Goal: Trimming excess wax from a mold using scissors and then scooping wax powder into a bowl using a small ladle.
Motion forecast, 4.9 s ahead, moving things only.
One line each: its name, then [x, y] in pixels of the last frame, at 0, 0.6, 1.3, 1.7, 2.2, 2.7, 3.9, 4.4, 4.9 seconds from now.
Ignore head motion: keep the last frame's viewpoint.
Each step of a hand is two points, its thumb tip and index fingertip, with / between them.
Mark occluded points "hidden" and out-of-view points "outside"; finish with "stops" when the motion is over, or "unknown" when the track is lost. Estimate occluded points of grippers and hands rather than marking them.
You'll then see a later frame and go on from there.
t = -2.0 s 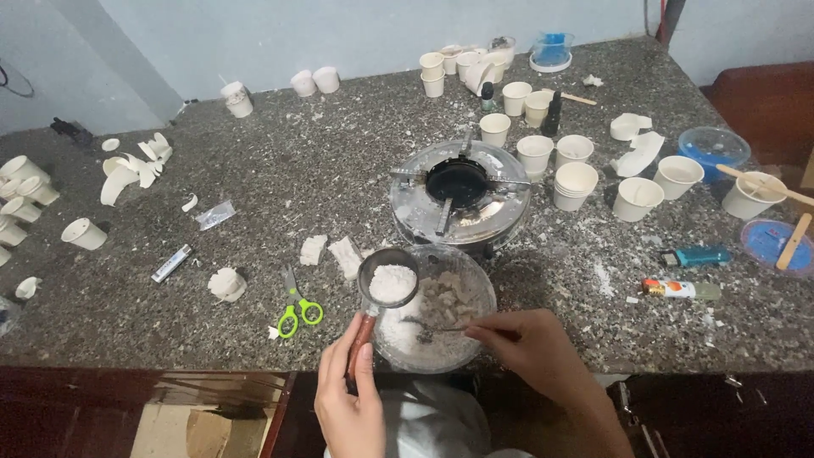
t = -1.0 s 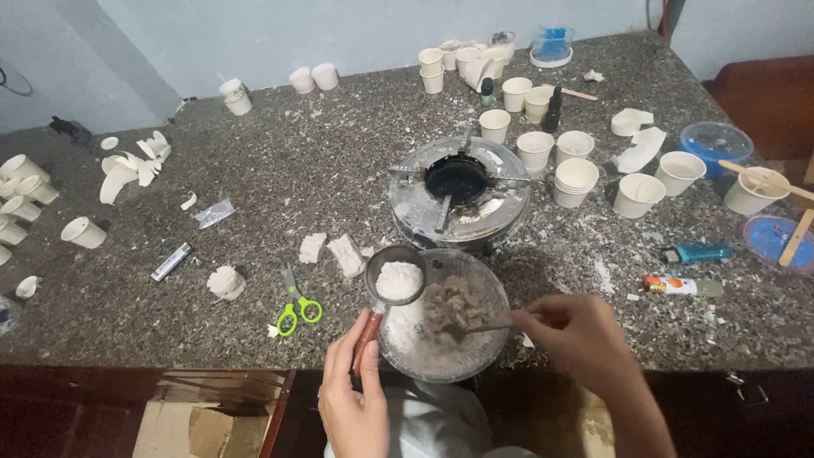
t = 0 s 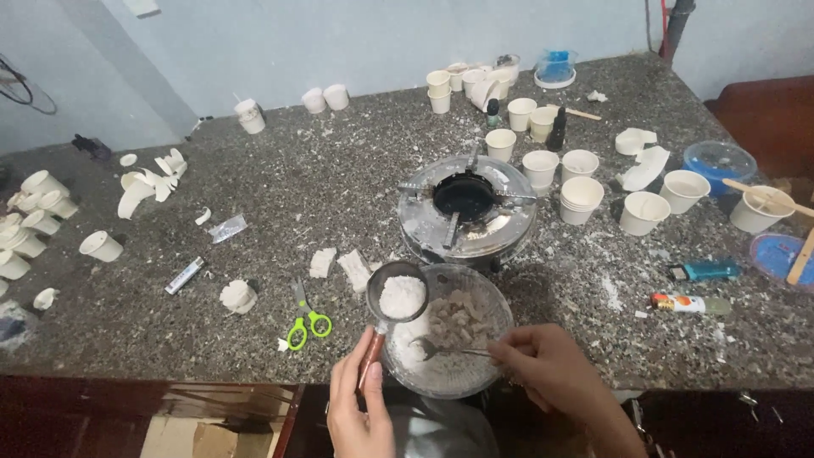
small metal ladle with wooden handle: [393, 303] [411, 310] [398, 308] [403, 307] [403, 309] [404, 310] [398, 308] [418, 314] [399, 309]
small metal spoon: [455, 350] [494, 311] [496, 335] [468, 330] [477, 344] [485, 343] [494, 310] [502, 305] [476, 341]
left hand: [372, 365]/[369, 331] [387, 369]/[384, 335] [375, 365]/[371, 335] [381, 365]/[377, 335] [380, 365]/[378, 334] [378, 365]/[377, 335] [375, 366]/[372, 335] [390, 368]/[388, 337] [374, 367]/[370, 336]
right hand: [488, 344]/[495, 373] [547, 324]/[540, 343] [530, 346]/[537, 355] [466, 344]/[481, 353] [489, 356]/[507, 363] [508, 356]/[534, 370] [541, 321]/[539, 346] [530, 322]/[535, 330] [496, 341]/[511, 358]

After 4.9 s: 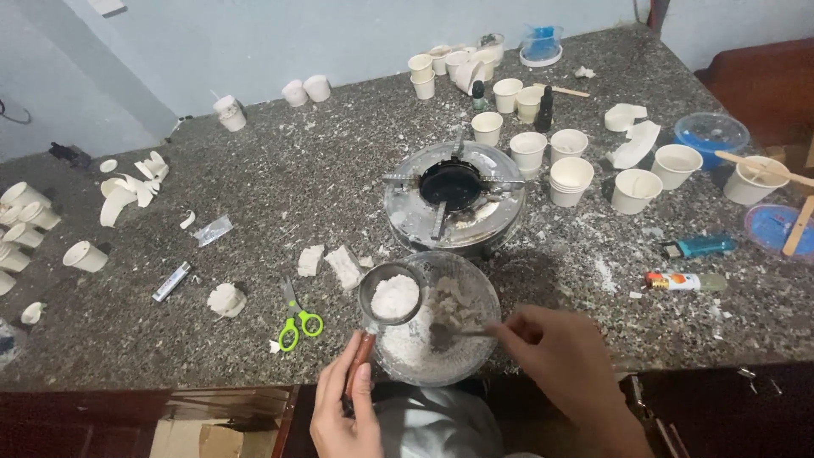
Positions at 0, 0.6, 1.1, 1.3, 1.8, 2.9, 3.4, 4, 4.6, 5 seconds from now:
small metal spoon: [467, 333] [456, 347] [426, 349] [455, 349] [464, 321] [470, 345] [423, 339] [469, 288] [488, 330] [482, 330]
right hand: [486, 332]/[503, 349] [482, 351]/[506, 369] [441, 369]/[468, 373] [484, 353]/[503, 358] [491, 327]/[507, 336] [504, 334]/[530, 350] [444, 346]/[457, 379] [513, 317]/[514, 338] [526, 337]/[550, 357] [503, 343]/[516, 350]

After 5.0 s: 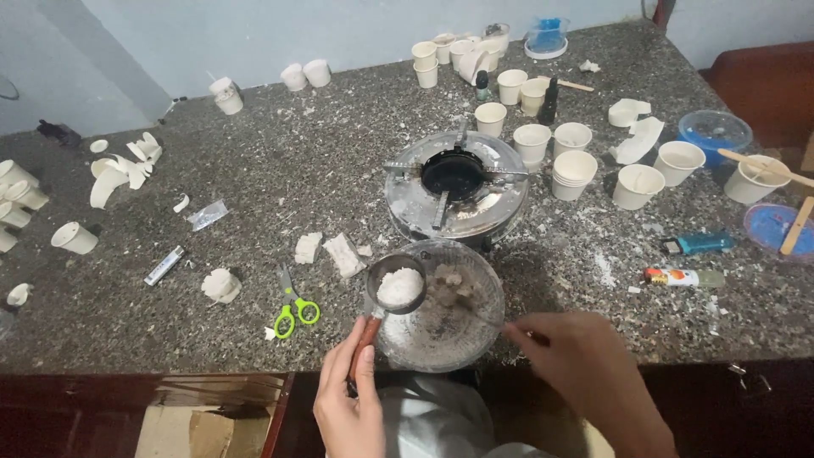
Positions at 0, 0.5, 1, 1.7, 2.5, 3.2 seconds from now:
small metal spoon: [483, 319] [435, 338] [433, 328] [417, 338] [464, 307] [458, 322]
left hand: [364, 350]/[360, 319] [360, 351]/[357, 319] [355, 349]/[350, 319] [351, 352]/[347, 322] [368, 356]/[364, 325] [357, 365]/[351, 335]
right hand: [504, 333]/[516, 341] [447, 341]/[455, 368] [443, 331]/[443, 349] [441, 346]/[442, 363] [486, 324]/[486, 318] [501, 309]/[499, 308]

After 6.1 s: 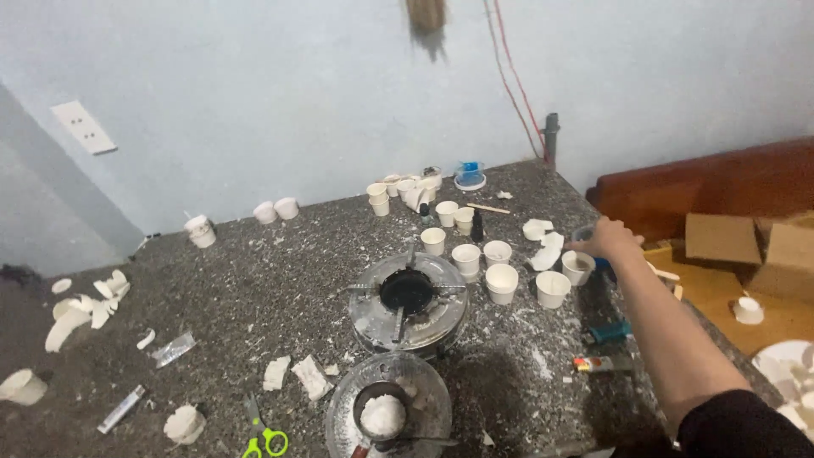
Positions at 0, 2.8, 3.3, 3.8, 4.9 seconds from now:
green-handled scissors: [262, 434] [262, 434] [251, 435] [240, 441] [386, 394]
clear plastic tub of blue wax: [588, 242] [507, 369] stops
right hand: [566, 246]/[600, 226] [660, 379]/[662, 341] [692, 381]/[703, 346] [569, 396]/[565, 347] [498, 407]/[528, 321]

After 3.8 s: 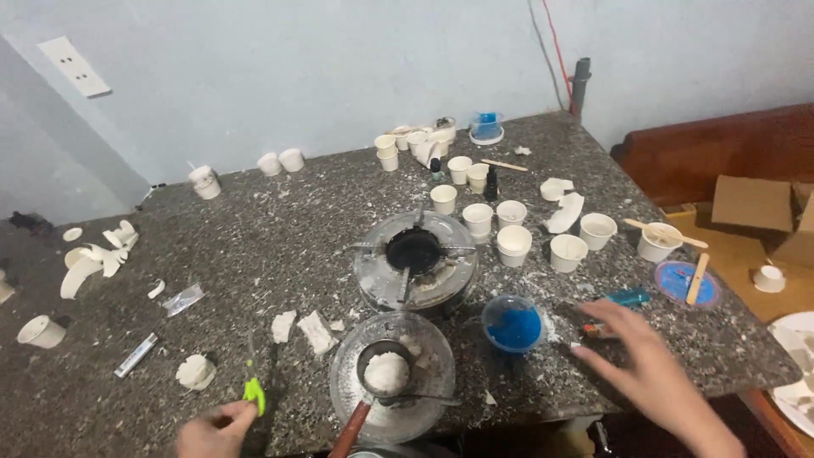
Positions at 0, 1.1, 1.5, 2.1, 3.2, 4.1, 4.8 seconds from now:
green-handled scissors: [252, 382] [386, 344] [490, 367] [510, 362] [519, 348] [519, 350] [487, 365]
left hand: [255, 408]/[251, 409] [404, 355]/[404, 377] [502, 378]/[461, 411] [524, 378]/[471, 409] [534, 363]/[505, 399] [536, 358]/[495, 401] [514, 381]/[471, 425]
right hand: [578, 355]/[578, 308] [504, 362]/[541, 280] [506, 353]/[562, 266] [499, 352]/[548, 269] [527, 342]/[568, 266] [528, 354]/[579, 265] [500, 359]/[570, 267]

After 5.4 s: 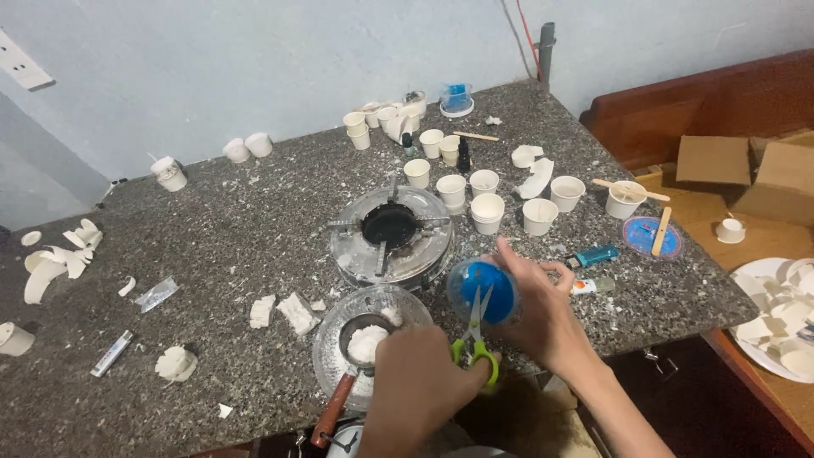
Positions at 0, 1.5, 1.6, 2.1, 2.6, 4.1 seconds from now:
green-handled scissors: [474, 333] [474, 307] [471, 303] [408, 297] [356, 259] [351, 264]
clear plastic tub of blue wax: [483, 293] [488, 275] [491, 276] [495, 294] [493, 304] [493, 304]
white and orange lighter: [590, 286] [590, 286] [590, 286] [590, 286] [590, 286] [453, 239]
small piece of blue wax: hidden [482, 252] [480, 252] [419, 246] [374, 221] [377, 228]
left hand: [494, 358]/[439, 384] [487, 327]/[453, 348] [487, 327]/[450, 351] [416, 321]/[393, 344] [355, 281]/[332, 301] [352, 286]/[332, 295]
right hand: [480, 328]/[507, 234] [480, 319]/[527, 217] [480, 319]/[531, 217] [484, 332]/[529, 237] [499, 344]/[529, 248] [445, 250]/[440, 246]

